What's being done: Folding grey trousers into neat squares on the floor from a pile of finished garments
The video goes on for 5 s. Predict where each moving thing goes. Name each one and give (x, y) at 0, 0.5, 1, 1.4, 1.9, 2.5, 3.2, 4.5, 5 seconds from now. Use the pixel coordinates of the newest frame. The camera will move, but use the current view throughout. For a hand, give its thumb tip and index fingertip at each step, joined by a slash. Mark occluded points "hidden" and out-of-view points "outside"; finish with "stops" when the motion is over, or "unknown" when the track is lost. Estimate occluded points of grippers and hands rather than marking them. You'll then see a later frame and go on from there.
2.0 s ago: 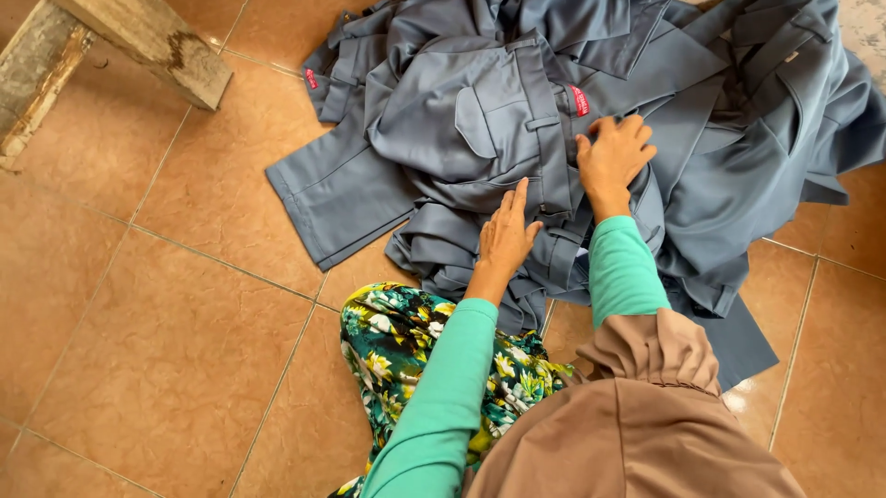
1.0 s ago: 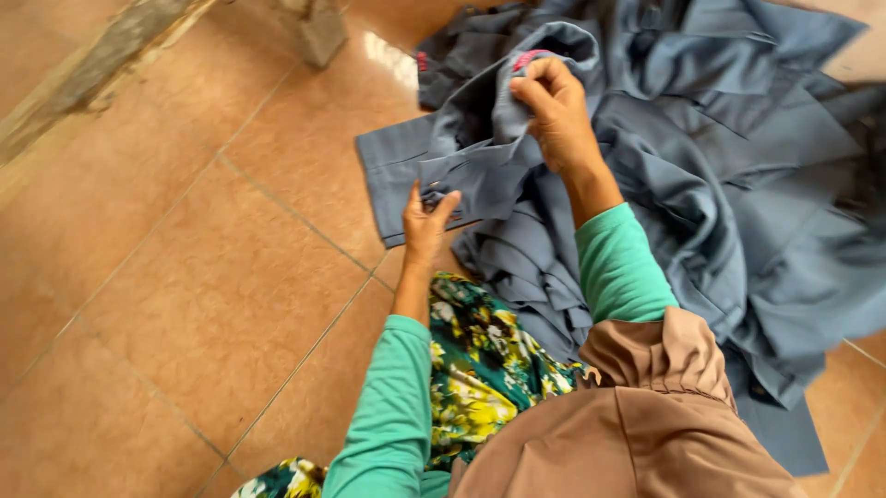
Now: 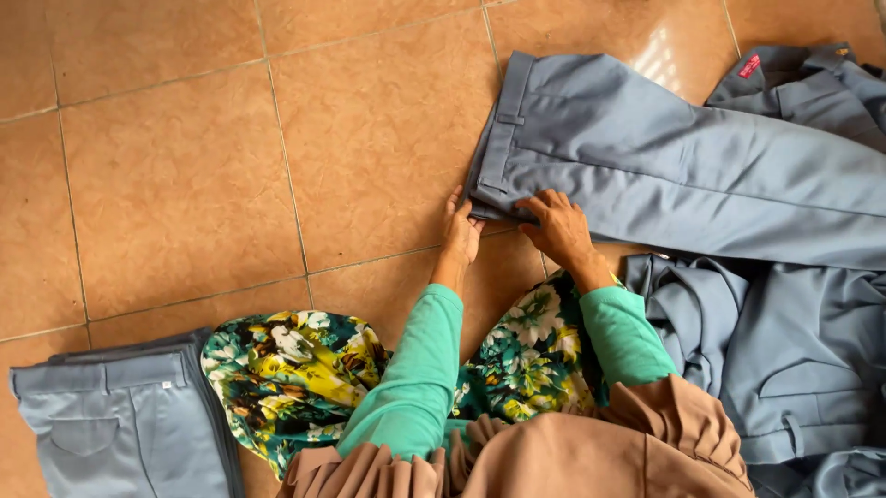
grey trousers: (678, 166) (644, 163) (593, 181) (532, 187) (428, 204) (350, 236) (330, 229) (275, 202) (295, 227)
left hand: (467, 196)/(457, 184) (438, 175)/(404, 168) (437, 198)/(439, 216) (340, 225)/(354, 243) (356, 243)/(373, 260) (303, 276)/(327, 286) (278, 235)/(311, 235) (171, 216)/(205, 203) (221, 274)/(216, 305)
right hand: (525, 231)/(521, 205) (522, 211)/(514, 197) (501, 224)/(489, 216) (493, 238)/(485, 232) (427, 261)/(423, 251) (440, 273)/(426, 263) (445, 263)/(453, 268) (521, 197)/(493, 197) (490, 268)/(475, 251)

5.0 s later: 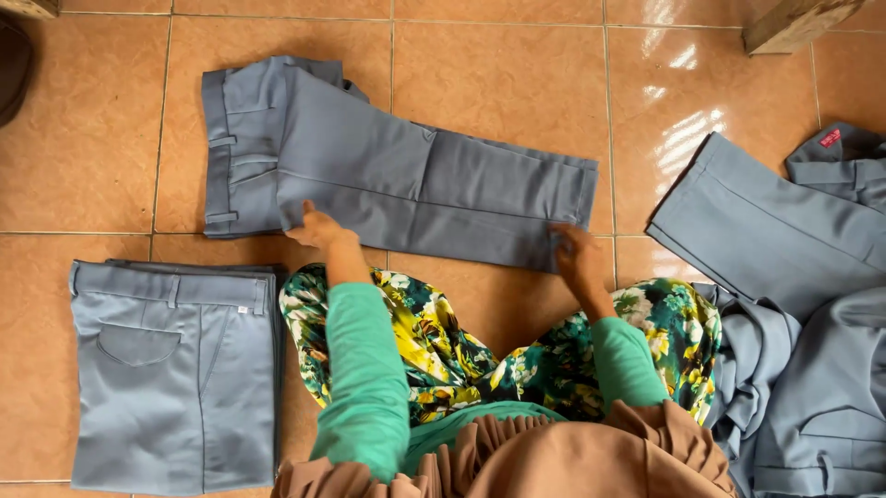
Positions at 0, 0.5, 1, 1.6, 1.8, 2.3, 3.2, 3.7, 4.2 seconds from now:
left hand: (305, 194)/(286, 224) (433, 204)/(425, 182) (417, 130)/(416, 115) (409, 109)/(403, 111) (410, 113)/(404, 112) (508, 168)/(511, 145) (411, 154)/(395, 130) (451, 167)/(438, 142) (442, 187)/(426, 169)
right hand: (561, 247)/(551, 227) (568, 196)/(596, 180) (577, 177)/(590, 166) (593, 165)/(599, 159) (591, 167)/(598, 159) (517, 168)/(531, 145) (568, 171)/(586, 151) (557, 173)/(571, 152) (568, 204)/(584, 202)

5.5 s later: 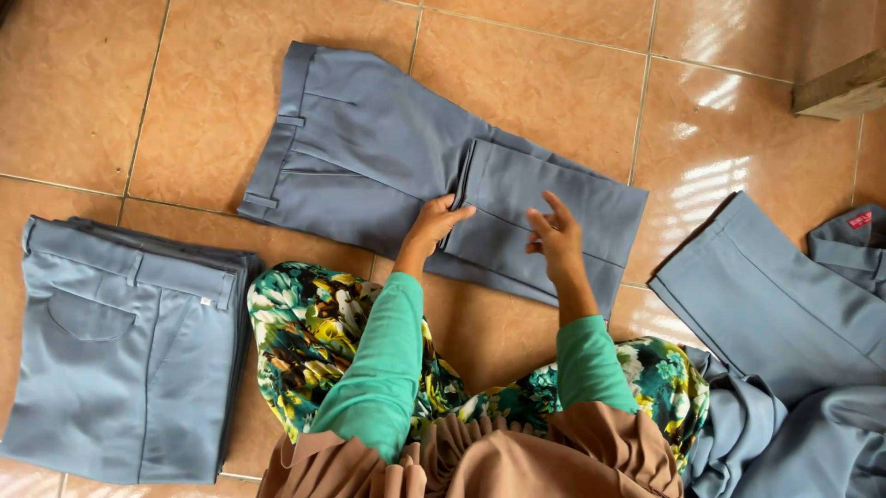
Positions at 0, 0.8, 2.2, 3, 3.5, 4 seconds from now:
grey trousers: (436, 177) (445, 176) (454, 185) (456, 220) (506, 216) (512, 216)
left hand: (471, 211)/(466, 202) (528, 225)/(535, 198) (494, 237)/(482, 208) (499, 319)/(507, 304) (527, 312)/(532, 314) (440, 225)/(434, 219)
right hand: (531, 210)/(546, 194) (529, 204)/(542, 181) (651, 249)/(658, 236) (447, 198)/(468, 171) (525, 255)/(533, 233) (533, 255)/(547, 231)

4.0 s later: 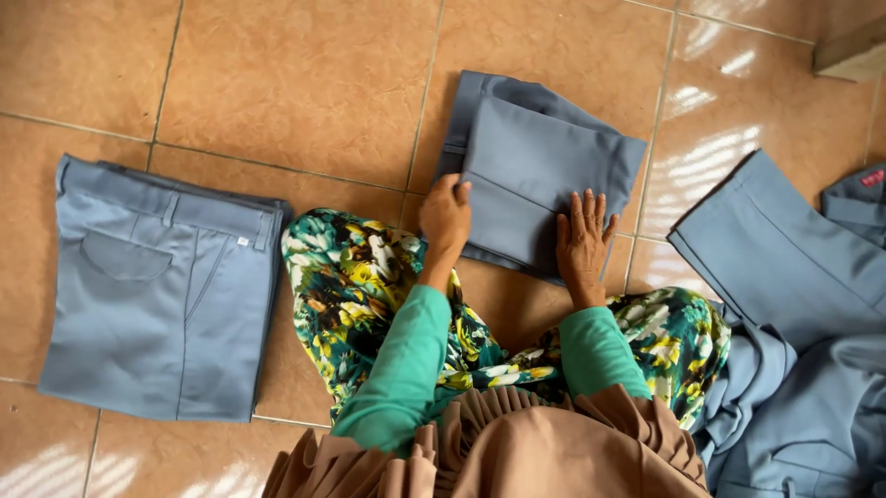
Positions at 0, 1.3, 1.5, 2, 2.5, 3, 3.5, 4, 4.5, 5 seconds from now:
grey trousers: (540, 177) (540, 192) (547, 188) (572, 183) (561, 188) (554, 190) (492, 222) (553, 178) (563, 187) (567, 190)
left hand: (466, 187)/(459, 181) (671, 147)/(644, 137) (674, 147)/(655, 145) (685, 155)/(681, 136) (487, 178)/(477, 150) (479, 205)/(448, 187) (488, 223)/(447, 203) (557, 261)/(553, 283) (461, 218)/(446, 200) (482, 237)/(468, 232)
right hand: (560, 217)/(575, 193) (608, 263)/(614, 258) (612, 269)/(611, 271) (655, 237)/(670, 226) (613, 209)/(628, 187) (548, 296)/(583, 236) (558, 292)/(547, 282) (592, 255)/(595, 243) (607, 263)/(619, 248) (538, 116)/(539, 107)

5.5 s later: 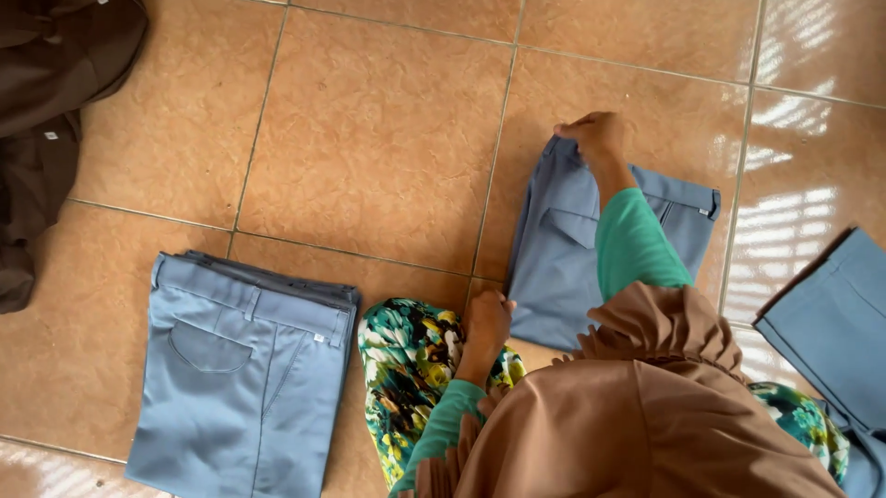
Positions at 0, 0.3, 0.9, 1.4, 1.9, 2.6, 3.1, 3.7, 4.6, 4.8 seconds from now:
grey trousers: (602, 242) (602, 240) (604, 237) (604, 227) (605, 234) (593, 245) (579, 249) (570, 299) (327, 313) (194, 387)
left hand: (508, 303)/(501, 302) (500, 299)/(494, 298) (630, 249)/(628, 216) (563, 193)/(558, 163) (549, 244)/(547, 212) (528, 273)/(515, 246) (599, 348)/(585, 351) (578, 400)/(548, 388) outside/(233, 485) outside
right hand: (558, 129)/(573, 132) (560, 125)/(572, 130) (667, 203)/(680, 180) (638, 213)/(658, 189) (637, 286)/(665, 260) (620, 309)/(639, 283) (621, 347)/(663, 330) (673, 289)/(668, 296) (370, 280)/(371, 240) (232, 358)/(230, 324)

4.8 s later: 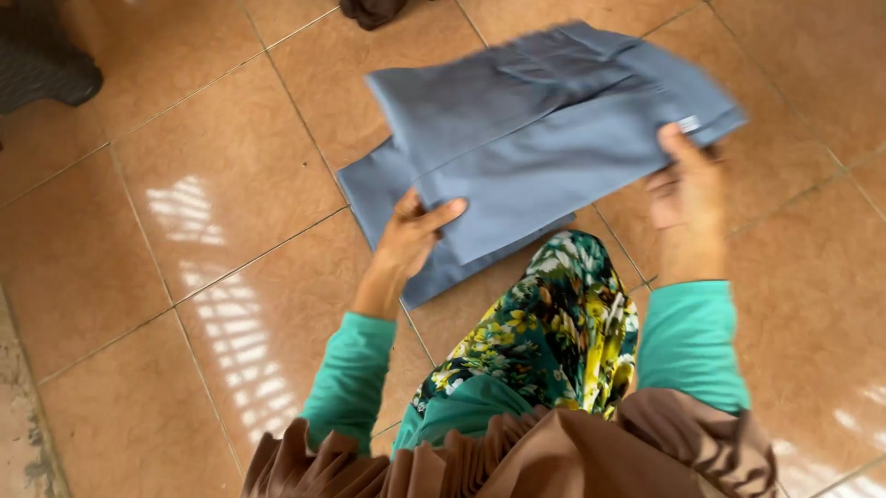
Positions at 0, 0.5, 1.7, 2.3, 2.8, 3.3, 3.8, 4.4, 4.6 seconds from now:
grey trousers: (547, 138) (452, 189) (445, 191) (445, 191) (445, 191) (445, 191) (445, 191) hidden hidden
left hand: (459, 210)/(455, 181) (404, 267)/(389, 250) (479, 207)/(480, 180) (515, 204)/(510, 177) (575, 196)/(574, 166) (709, 283)/(716, 255) (812, 457)/(820, 431) outside outside
right hand: (670, 132)/(682, 116) (527, 210)/(563, 194) (533, 198)/(540, 171) (529, 208)/(538, 179) (587, 208)/(611, 182) (716, 305)/(753, 294) (806, 467)/(846, 480) outside outside

